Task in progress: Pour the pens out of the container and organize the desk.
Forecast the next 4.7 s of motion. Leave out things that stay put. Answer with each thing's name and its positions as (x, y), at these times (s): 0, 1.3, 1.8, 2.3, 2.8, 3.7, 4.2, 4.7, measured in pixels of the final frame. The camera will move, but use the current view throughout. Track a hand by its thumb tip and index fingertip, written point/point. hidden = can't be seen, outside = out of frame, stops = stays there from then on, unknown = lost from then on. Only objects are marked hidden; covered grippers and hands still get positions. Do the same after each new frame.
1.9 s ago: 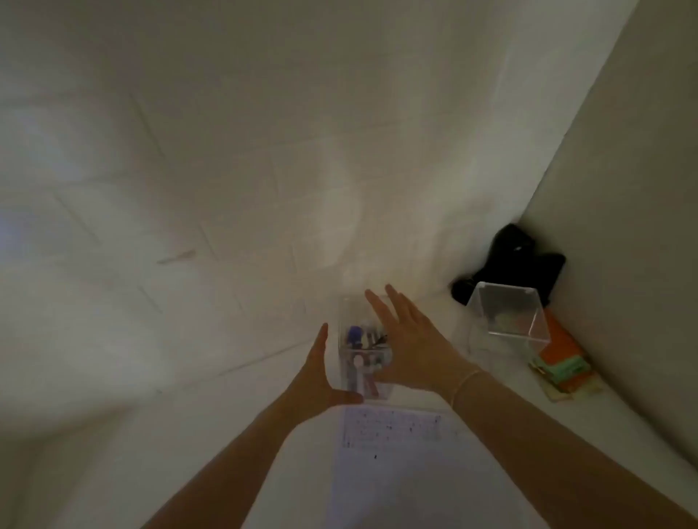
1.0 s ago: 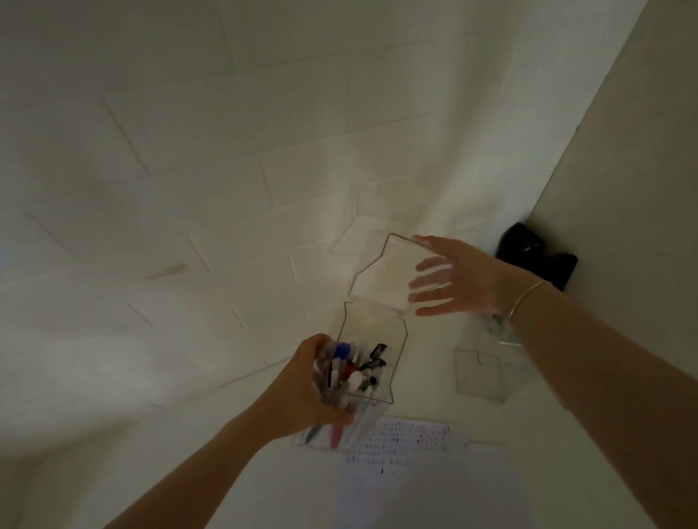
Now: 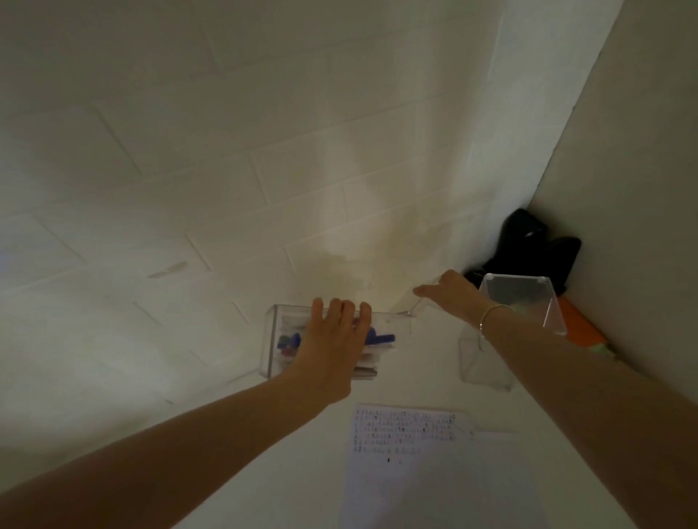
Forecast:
clear plastic container with hinged lid: (333, 341) (330, 336) (360, 295) (352, 320) (307, 343) (317, 348) stops
bunch of assorted pens: (338, 349) (409, 360) stops
thick white marker: hidden (361, 411) (361, 411) (361, 411) (361, 411) (368, 431) (372, 443) (389, 460)
black pen with silver cap: hidden (461, 445) (461, 445) (461, 445) hidden hidden (424, 422) (438, 445)
left hand: (342, 362)/(366, 296) (355, 349)/(364, 277) (391, 327)/(332, 267) (364, 344)/(330, 283) (301, 397)/(286, 318) (314, 398)/(292, 328) (354, 440)/(364, 432) (377, 446)/(403, 444)
right hand: (414, 287)/(434, 287) (425, 268)/(440, 269) (373, 236)/(392, 234) (381, 331)/(384, 248) (318, 386)/(326, 308) (328, 375)/(337, 316) (420, 420)/(411, 393) (453, 486)/(448, 436)

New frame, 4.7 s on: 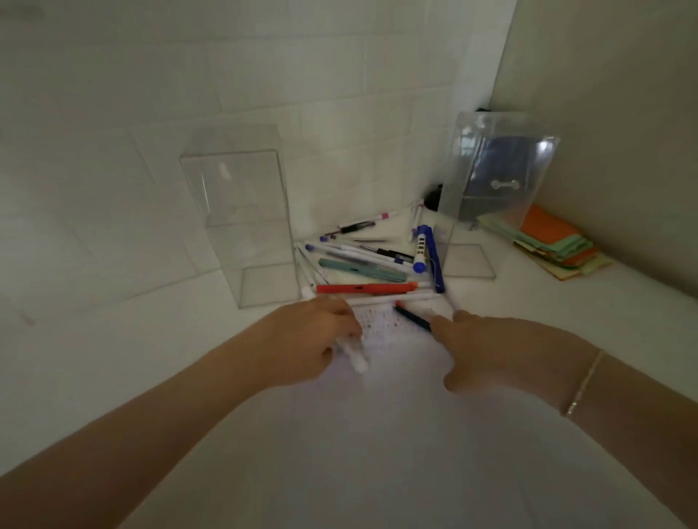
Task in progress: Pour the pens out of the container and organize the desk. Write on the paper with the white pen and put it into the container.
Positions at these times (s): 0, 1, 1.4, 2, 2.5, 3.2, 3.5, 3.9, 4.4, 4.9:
thick white marker: (351, 349) (396, 318) (431, 297) (454, 293) (397, 310) (365, 323) (360, 327) (355, 331) (365, 329) (369, 328)
black pen with silver cap: (416, 319) hidden hidden (379, 292) stops
left hand: (334, 340)/(369, 335) (389, 329)/(391, 309) (393, 309)/(401, 327) (339, 351)/(354, 328) (359, 406)/(378, 350) (324, 398)/(347, 340) (325, 402)/(345, 344) (326, 401)/(359, 347) (332, 352)/(326, 349) (351, 322)/(348, 345)
right hand: (439, 372)/(427, 322) (396, 317)/(392, 307) (377, 288)/(390, 303) (410, 275)/(403, 281) (370, 313)/(375, 323) (348, 327)/(353, 340) (345, 332)/(352, 345) (340, 332)/(350, 346) (349, 305)/(357, 316) (365, 292)/(349, 317)

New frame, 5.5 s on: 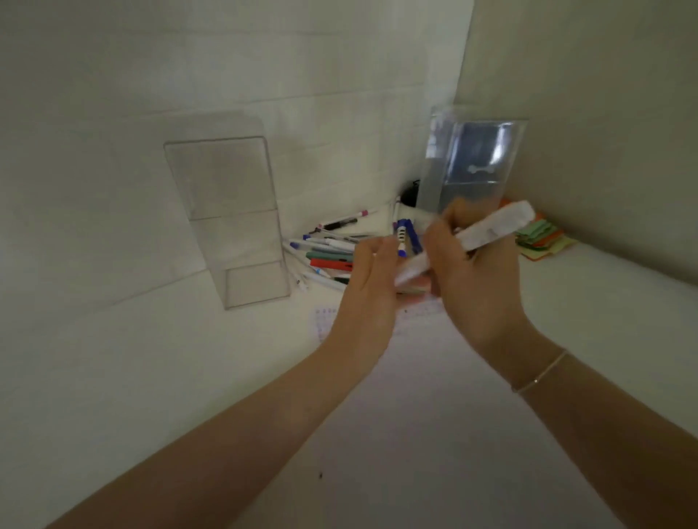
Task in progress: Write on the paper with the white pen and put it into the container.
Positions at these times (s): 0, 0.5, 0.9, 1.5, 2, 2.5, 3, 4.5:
thick white marker: (464, 242) hidden outside outside stops
white pen with pink band: (491, 334) (491, 334) (491, 334) (491, 334) (465, 309) (456, 259) (472, 259) (380, 314)
left hand: (391, 240)/(411, 246) outside outside outside (425, 322)/(444, 311) (445, 296)/(434, 273) (437, 289)/(450, 315) (339, 306)/(355, 305)
right hand: (431, 220)/(443, 246) outside outside outside (480, 326)/(477, 308) (440, 242)/(446, 238) (405, 272)/(416, 299) (344, 313)/(360, 332)

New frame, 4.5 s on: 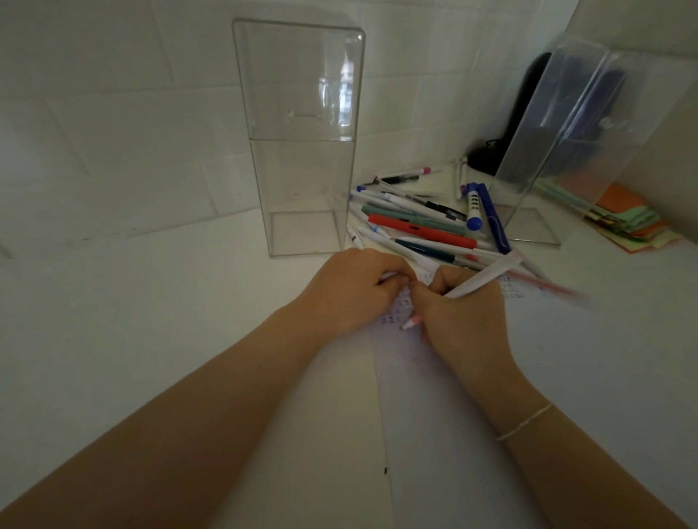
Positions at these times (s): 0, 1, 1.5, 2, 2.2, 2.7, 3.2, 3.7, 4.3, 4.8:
white pen with pink band: (462, 290) (517, 287) (511, 285) (488, 277) (482, 283) hidden hidden outside hidden hidden
white click pen with blue accent: hidden hidden hidden hidden (460, 249) (460, 249) (460, 249) (460, 249) (460, 249) (404, 225)
left hand: (401, 273)/(418, 275) (408, 266)/(432, 232) (415, 281)/(426, 261) (419, 261)/(433, 287) (420, 257)/(422, 295) (680, 323)/(691, 310) outside outside (490, 343)/(495, 342) (448, 286)/(453, 273)
right hand: (409, 282)/(425, 307) (457, 242)/(463, 256) (481, 248)/(472, 256) (484, 244)/(454, 268) (470, 249)/(443, 287) outside outside outside (521, 256)/(494, 242) (427, 215)/(428, 217)

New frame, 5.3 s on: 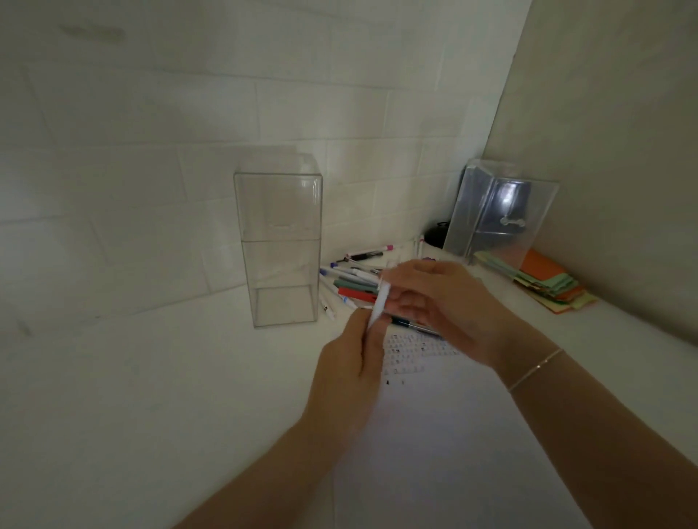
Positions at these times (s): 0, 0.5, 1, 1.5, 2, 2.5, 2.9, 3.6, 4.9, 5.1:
white click pen with blue accent: (378, 305) (446, 304) (458, 307) (469, 308) (488, 337) (475, 358) (444, 363) (443, 361) (453, 363) (467, 363)
left hand: (382, 322)/(393, 327) (381, 330)/(399, 352) (376, 331)/(395, 353) (378, 386)/(392, 363) (422, 435)/(432, 393) (385, 437)/(397, 380) (378, 435)/(406, 366) (377, 434)/(406, 366) (418, 374)/(420, 384) (432, 381)/(431, 398)
right hand: (380, 280)/(374, 290) (461, 247)/(456, 281) (481, 248)/(480, 288) (485, 253)/(499, 280) (448, 308)/(435, 316) (401, 340)/(408, 358) (380, 367)/(388, 392) (383, 371)/(398, 392) (414, 324)/(425, 351) (518, 293)/(487, 333)

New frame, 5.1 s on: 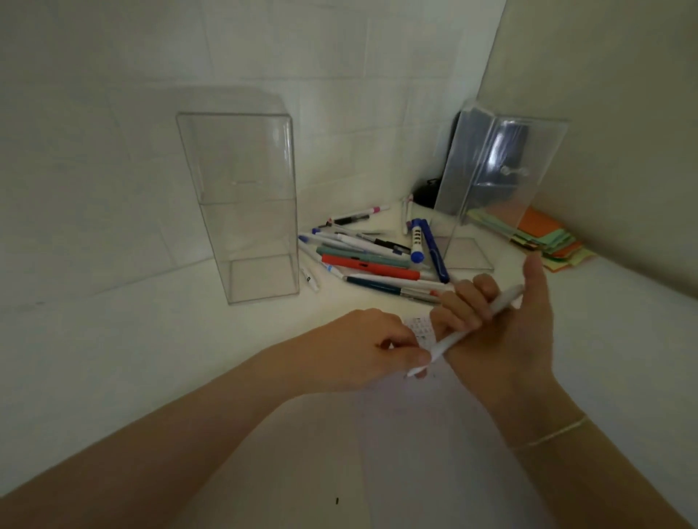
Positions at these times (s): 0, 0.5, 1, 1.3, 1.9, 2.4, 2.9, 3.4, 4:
clear plastic container with hinged lid: (245, 204) (245, 204) (245, 204) (256, 202) (289, 203) (301, 212) stops
white click pen with blue accent: (467, 330) (465, 294) (336, 101) (302, 119) (378, 135) (335, 101) (313, 123) hidden hidden
left hand: (430, 353)/(429, 370) (439, 338)/(452, 372) (297, 185)/(147, 138) (315, 192)/(177, 154) (348, 208)/(221, 161) (352, 225)/(307, 205) (358, 221)/(231, 171) (354, 222)/(233, 171) (350, 208)/(243, 158)
right hand: (526, 250)/(492, 297) (483, 206)/(471, 248) (263, 141)/(298, 62) (258, 180)/(271, 86) (291, 21)/(295, 64) (345, 40)/(336, 31) (302, 30)/(297, 90) (260, 216)/(267, 233) (412, 206)/(409, 223)

